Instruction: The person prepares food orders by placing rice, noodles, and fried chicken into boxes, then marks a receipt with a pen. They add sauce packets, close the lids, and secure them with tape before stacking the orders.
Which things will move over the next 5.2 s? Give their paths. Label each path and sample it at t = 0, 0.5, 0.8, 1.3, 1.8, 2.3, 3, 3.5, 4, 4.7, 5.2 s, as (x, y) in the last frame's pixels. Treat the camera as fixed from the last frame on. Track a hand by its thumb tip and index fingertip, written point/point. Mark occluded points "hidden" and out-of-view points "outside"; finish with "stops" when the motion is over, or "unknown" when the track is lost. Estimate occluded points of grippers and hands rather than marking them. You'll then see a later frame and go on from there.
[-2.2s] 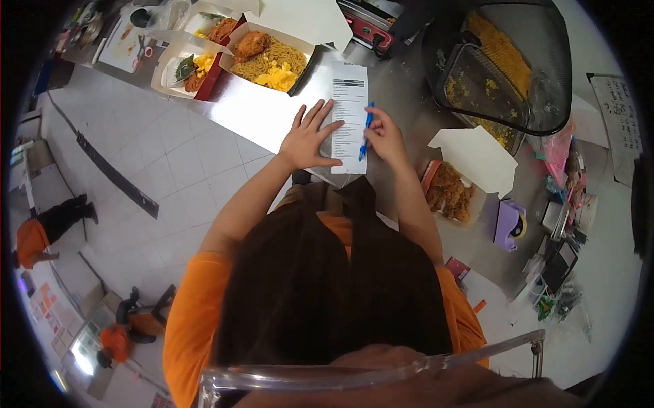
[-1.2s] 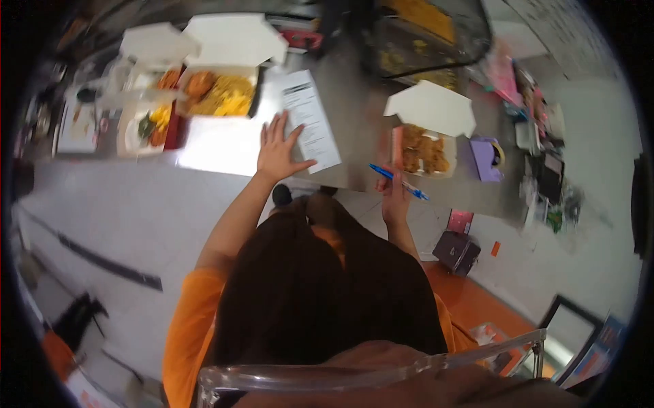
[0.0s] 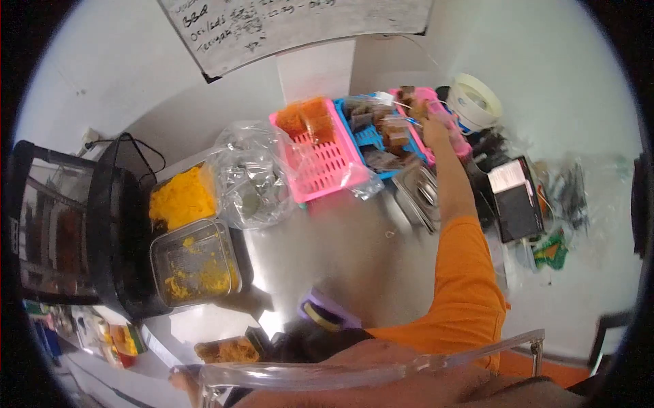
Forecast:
blue pen: (415, 122) (373, 81) (277, 118) (278, 108) (171, 105) hidden hidden (87, 370) (96, 354) (68, 331) (156, 368)
red sauce packet: hidden hidden hidden (290, 120) (220, 129) hidden (125, 404) (112, 369) (119, 357) (113, 352) (113, 352)
dark sauce packet: hidden hidden hidden (316, 124) (304, 97) (139, 401) (149, 388) (131, 362) (137, 362) (104, 321) (104, 321)
left hand: (177, 364)/(176, 368) (182, 364)/(181, 365) (187, 365)/(179, 363) (200, 382)/(187, 380) (236, 400)/(225, 400) unknown
right hand: (425, 126)/(423, 122) (372, 96)/(372, 95) (287, 117)/(284, 110) (290, 107)/(291, 106) (187, 142)/(196, 128) unknown

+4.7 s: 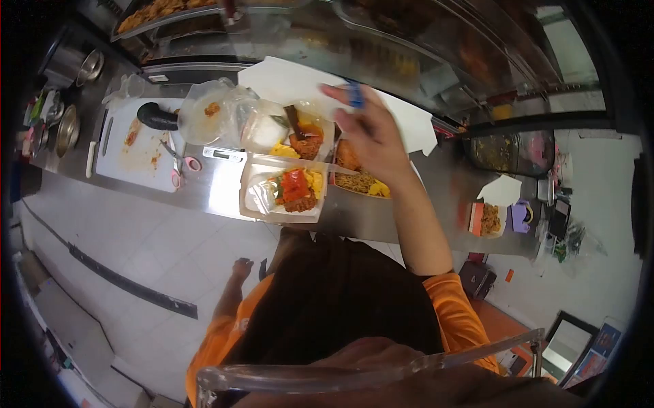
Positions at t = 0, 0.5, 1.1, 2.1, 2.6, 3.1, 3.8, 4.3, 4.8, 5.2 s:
blue pen: (355, 96) (450, 222) (430, 210) (429, 214) (438, 205) (430, 219) (443, 217) (441, 219) stops
left hand: (253, 265)/(250, 262) (359, 260)/(354, 255) (415, 226)/(413, 211) (415, 226)/(413, 211) (415, 226)/(413, 211) (415, 226)/(413, 211) (415, 225)/(412, 207) (420, 229)/(417, 208) stops
right hand: (348, 112)/(333, 104) (444, 218)/(445, 212) (417, 205)/(419, 202) (419, 208)/(421, 204) (423, 202)/(427, 200) (421, 211)/(425, 209) (433, 208)/(436, 207) stops

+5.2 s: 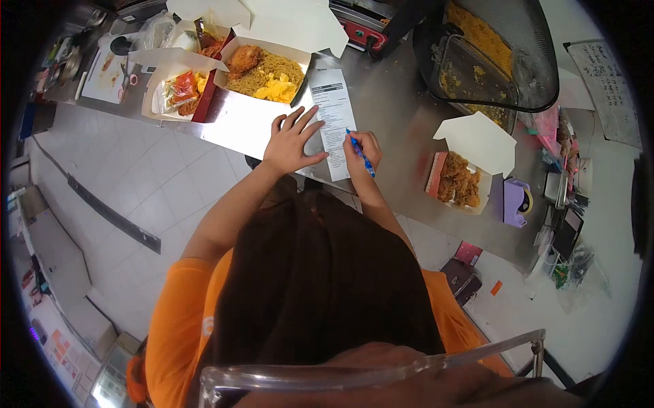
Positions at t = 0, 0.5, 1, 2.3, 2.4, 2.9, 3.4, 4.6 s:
blue pen: (360, 152) (347, 156) (359, 158) (350, 167) (348, 170) (372, 164) (356, 166) (350, 162)
right hand: (350, 137)/(356, 135) (333, 145)/(337, 142) (342, 145)/(347, 142) (335, 154)/(342, 153) (336, 154)/(342, 153) (356, 154)/(361, 143) (343, 166)/(348, 148) (340, 155)/(344, 152)

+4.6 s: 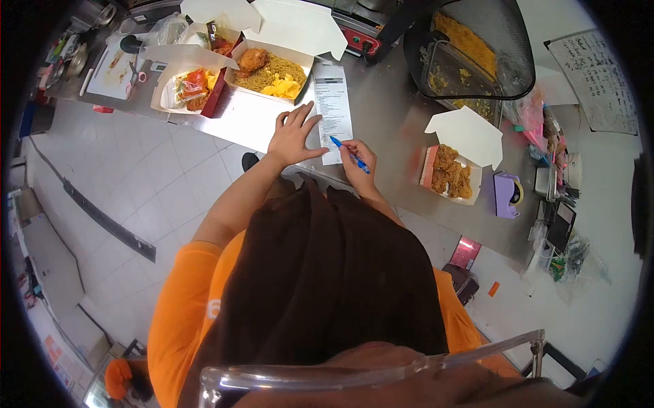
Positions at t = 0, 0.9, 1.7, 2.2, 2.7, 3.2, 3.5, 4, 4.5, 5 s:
blue pen: (349, 154) (344, 124) (348, 124) (358, 137) (351, 140) (345, 163) (339, 157) (343, 157) (352, 153) (351, 158)
right hand: (340, 147)/(344, 144) (340, 122)/(343, 121) (346, 124)/(350, 122) (354, 135)/(357, 135) (351, 140)/(353, 138) (342, 163)/(346, 159) (338, 157)/(342, 151) (342, 158)/(346, 153) (349, 155)/(353, 151) (347, 161)/(351, 156)

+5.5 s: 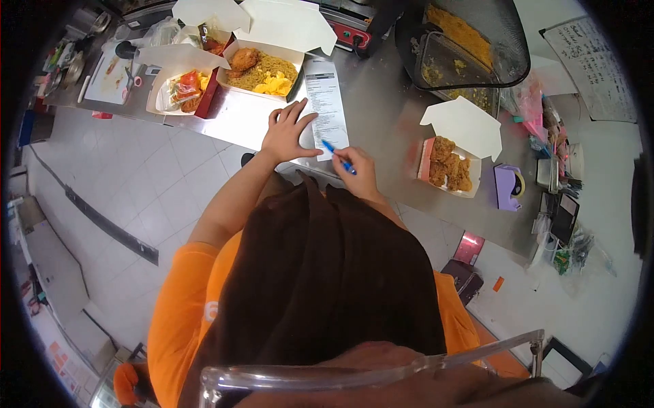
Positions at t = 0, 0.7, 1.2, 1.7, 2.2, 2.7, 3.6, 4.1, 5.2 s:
blue pen: (339, 157) (340, 164) (341, 131) stops
box of rice, chicken and egg: (182, 91) (182, 91) (182, 91) (177, 92) (194, 107) (204, 110) (205, 111) (208, 112) (198, 109)
right hand: (336, 160)/(339, 155) (339, 165)/(343, 162) (345, 148)/(340, 130) (194, 70)/(194, 45) (233, 127)/(219, 106) (229, 98)/(232, 82) (235, 105)/(239, 93) (225, 111)/(237, 92) (210, 135)/(201, 113)

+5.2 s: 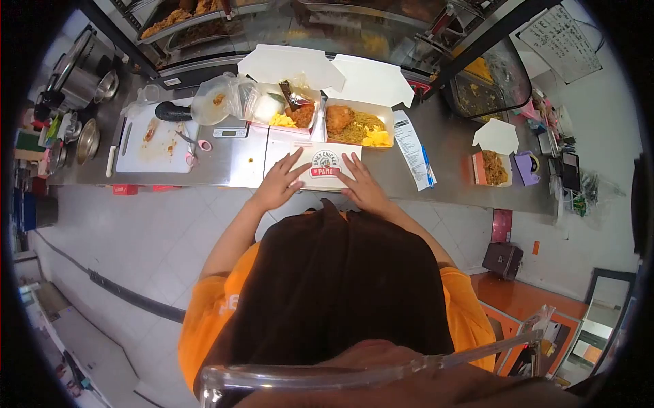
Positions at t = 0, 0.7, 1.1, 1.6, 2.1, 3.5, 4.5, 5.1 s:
box of rice, chicken and egg: (325, 167) (253, 153) (255, 151) (255, 151) (255, 151) (255, 151) (251, 147) (259, 153)
box of rice, chicken and egg: (285, 110) (285, 110) (285, 110) (285, 110) (285, 110) (285, 110) (319, 104) (390, 159)
box of noodles, chicken and egg: (359, 125) (363, 145) (384, 167) (380, 165) (381, 166) (388, 163) (377, 172) (377, 172)
left hand: (304, 191)/(311, 165) (260, 183)/(242, 166) (348, 139)/(338, 117) (351, 166)/(349, 149) (359, 177)/(354, 146) (387, 183)/(389, 151) (270, 164)/(249, 144) (330, 161)/(319, 142)
right hand: (344, 189)/(333, 170) (392, 165)/(391, 173) (431, 138)/(441, 125) (415, 172)/(419, 158) (407, 181)/(415, 151) (404, 175)/(405, 153) (355, 104)/(354, 112) (427, 155)/(421, 157)

